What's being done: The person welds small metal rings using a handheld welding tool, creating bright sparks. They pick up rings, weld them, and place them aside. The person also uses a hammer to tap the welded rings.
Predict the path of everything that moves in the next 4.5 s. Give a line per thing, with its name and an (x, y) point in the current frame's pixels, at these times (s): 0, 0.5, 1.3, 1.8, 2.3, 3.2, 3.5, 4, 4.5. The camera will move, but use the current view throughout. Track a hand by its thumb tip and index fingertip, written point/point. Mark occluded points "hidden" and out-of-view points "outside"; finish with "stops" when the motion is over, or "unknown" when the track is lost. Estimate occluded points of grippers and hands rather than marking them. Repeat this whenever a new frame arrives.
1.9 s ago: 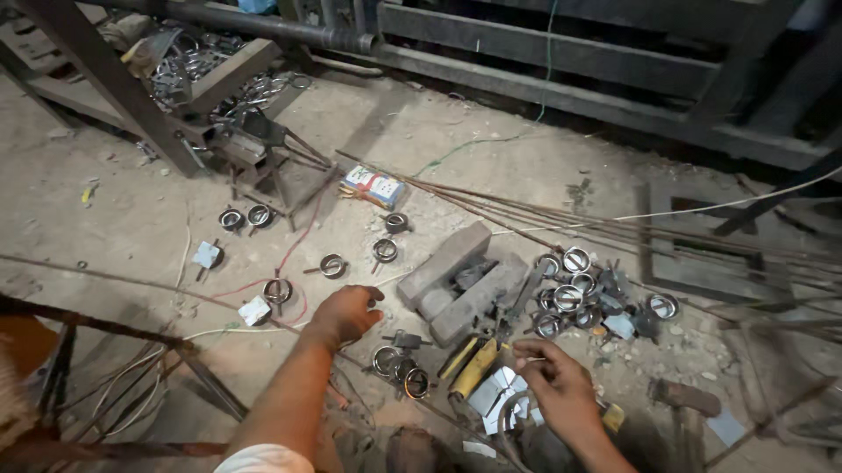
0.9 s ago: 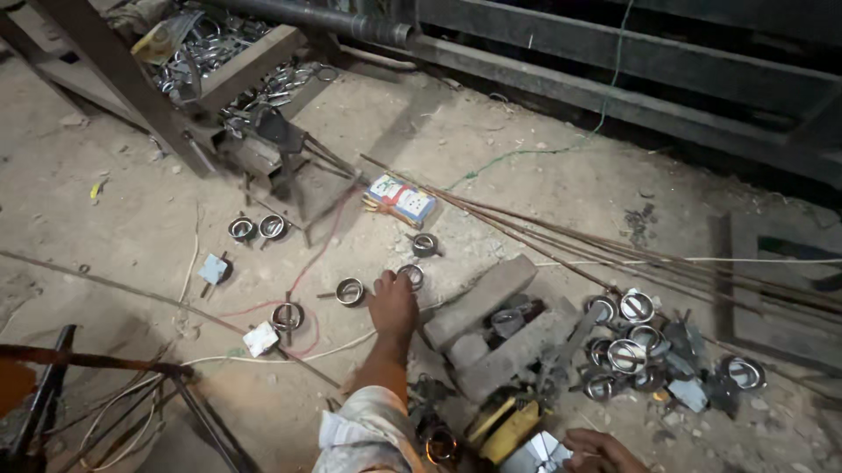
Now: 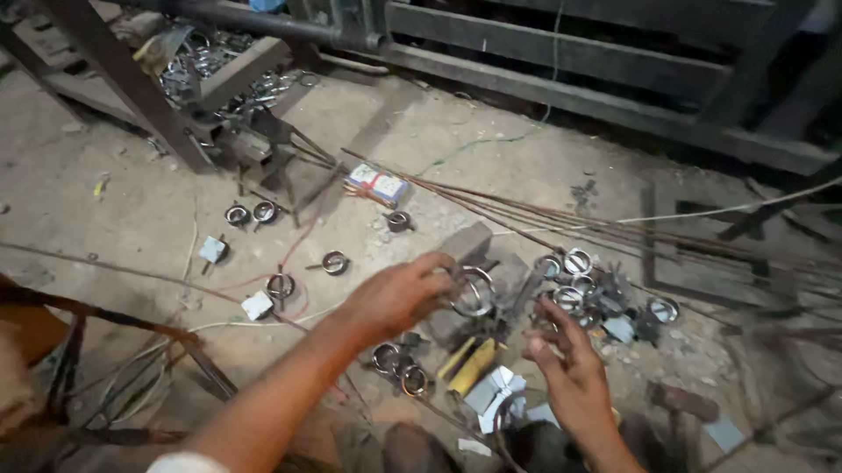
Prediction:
large shiny metal ring: (471, 292) (518, 345) (532, 330) (530, 334) (520, 331) (518, 338) (516, 334) (544, 325) (536, 326)
small inner metal ring: (472, 292) (520, 346) (534, 329) (532, 332) (522, 329) (518, 337) (516, 334) (543, 326) (536, 327)
short rusty metal rod: (460, 288) (510, 338) (520, 328) (521, 328) (526, 331) (530, 332) (529, 329) (520, 320) (514, 319)
left hand: (440, 308)/(446, 295) (497, 360)/(505, 344) (496, 332)/(498, 322) (497, 331)/(495, 316) (532, 359)/(505, 286) (526, 369)/(511, 278) (528, 366)/(508, 281) (498, 332)/(490, 308) (494, 321)/(492, 318)
right hand: (535, 345)/(540, 311) (551, 341)/(542, 329) (563, 338)/(558, 325) (563, 346)/(561, 334) (556, 348)/(555, 336) (554, 346)/(558, 320) (549, 345)/(549, 324) (577, 333)/(572, 321) (567, 337)/(564, 318)

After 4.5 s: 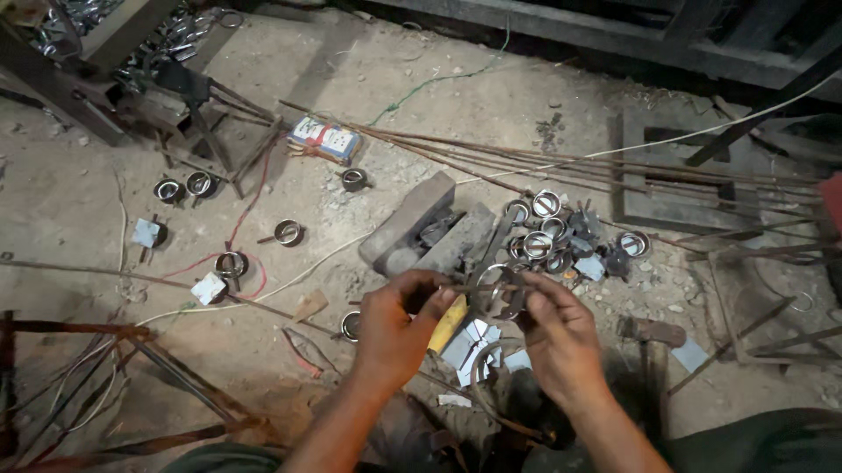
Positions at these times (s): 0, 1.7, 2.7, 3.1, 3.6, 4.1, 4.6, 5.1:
large shiny metal ring: (499, 292) hidden (515, 323) (517, 322) (512, 316) (532, 298) (567, 279) (552, 300)
small inner metal ring: (499, 293) hidden (517, 323) (516, 322) (515, 321) (532, 303) (522, 300) (522, 300)
short rusty metal rod: (474, 288) hidden (488, 308) (488, 312) (480, 303) (468, 297) (449, 267) (425, 275)
left hand: (451, 295)/(449, 290) (574, 311)/(571, 299) (471, 322)/(468, 309) (465, 320)/(462, 310) (464, 310)/(459, 302) (442, 298)/(437, 298) (418, 276)/(419, 278) (407, 276)/(418, 284)
right hand: (533, 300)/(529, 277) outside (499, 357)/(498, 283) (503, 359)/(503, 287) (497, 351)/(500, 279) (516, 336)/(516, 267) (550, 290)/(560, 264) (585, 305)/(616, 286)

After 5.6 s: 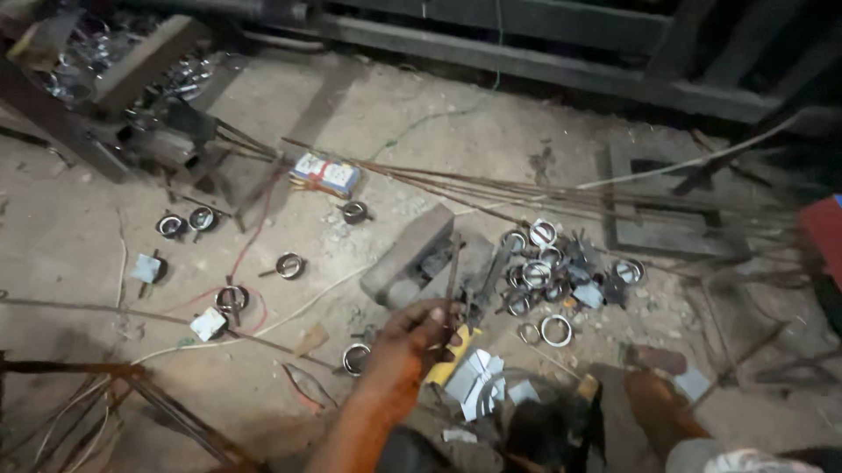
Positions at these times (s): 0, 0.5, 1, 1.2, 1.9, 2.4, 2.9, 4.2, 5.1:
short rusty metal rod: (453, 279) (451, 263) (450, 273) (449, 281) (463, 278) (446, 285) (457, 278) (439, 296) (441, 296)
hammer with wooden handle: (657, 367) (645, 363) (656, 366) (660, 341) (542, 341) (542, 338) (546, 341) (526, 324) (523, 324)
left hand: (440, 314)/(455, 312) (446, 300)/(464, 301) (457, 319)/(459, 310) (456, 326)/(452, 314) (464, 336)/(476, 323) (450, 333)/(475, 322) (460, 314)/(461, 315) (430, 311)/(426, 302) (430, 305)/(424, 300)
right hand: (607, 332)/(627, 329) (634, 361)/(650, 367) (651, 360)/(659, 373) (650, 342)/(649, 357) (539, 370)/(541, 384) (538, 371)/(544, 388) (536, 369)/(540, 378) (534, 361)/(539, 371) (532, 362)/(537, 375)

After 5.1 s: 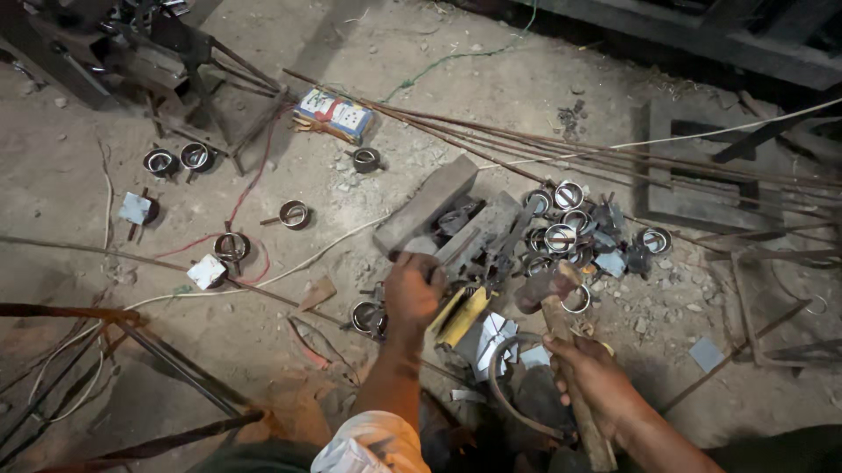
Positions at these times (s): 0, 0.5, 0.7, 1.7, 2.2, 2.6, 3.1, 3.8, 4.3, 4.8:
hammer with wooden handle: (553, 305) (552, 286) (577, 225) (475, 224) (488, 215) (484, 231) (534, 229) (484, 233) (524, 240) (540, 244)
left hand: (441, 270)/(435, 264) (441, 265)/(439, 264) (443, 266)/(437, 267) (441, 267)/(436, 267) (442, 267)/(437, 267) (442, 270)/(437, 269) (443, 272)/(435, 260) (442, 276)/(438, 274) (434, 260)/(434, 255) (469, 242)/(457, 230)
right hand: (548, 340)/(550, 353) (557, 323)/(551, 338) (568, 270)/(564, 277) (485, 257)/(505, 261) (496, 248)/(516, 258) (494, 266)/(513, 275) (531, 266)/(540, 286) (497, 265)/(516, 268) (526, 280)/(542, 290) (538, 277)/(548, 297)

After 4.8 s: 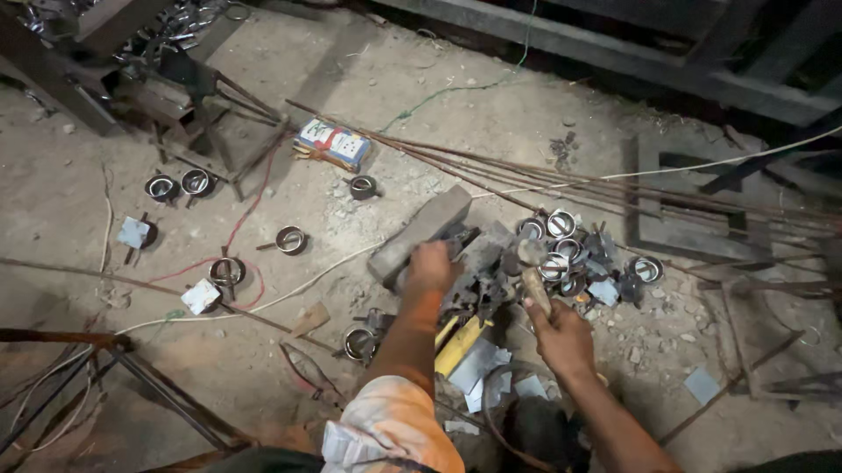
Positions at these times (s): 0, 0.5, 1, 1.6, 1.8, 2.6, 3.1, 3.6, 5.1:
hammer with wooden handle: (529, 269) (529, 271) (526, 271) (514, 277) (514, 273) (501, 248) (483, 247) (472, 260) (501, 256)
left hand: (461, 268)/(450, 256) (435, 274)/(432, 269) (426, 293)/(426, 283) (426, 295)/(424, 293) stops
right hand: (527, 301)/(538, 322) (528, 305)/(538, 325) (528, 305)/(535, 325) (517, 311)/(530, 328) (517, 308)/(528, 324) (500, 287)/(514, 284) (483, 281)/(505, 280) (479, 292)/(501, 292) (504, 289)/(515, 298)

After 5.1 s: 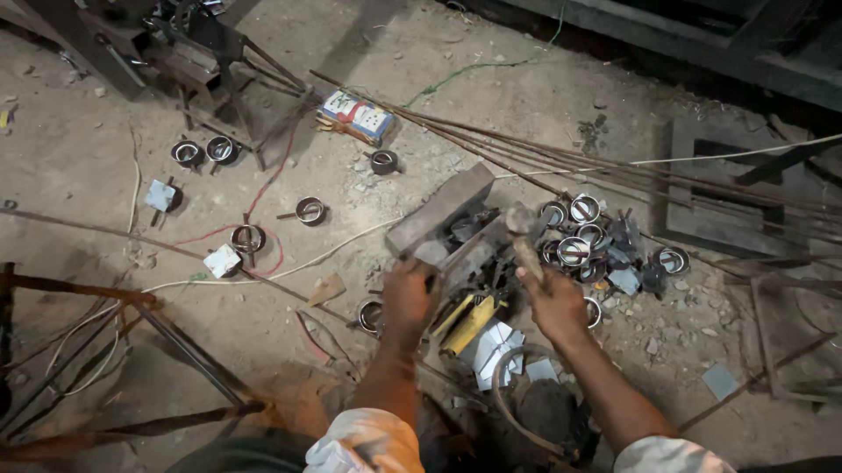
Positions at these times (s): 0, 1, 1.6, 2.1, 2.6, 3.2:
hammer with wooden handle: (518, 238) (484, 237) (526, 232) (493, 247) (478, 252) (492, 230)
right hand: (520, 272)/(530, 282) (493, 272)/(513, 280) (528, 267)/(537, 279) (498, 283)/(515, 293) (483, 284)/(505, 291) (500, 261)/(521, 269)

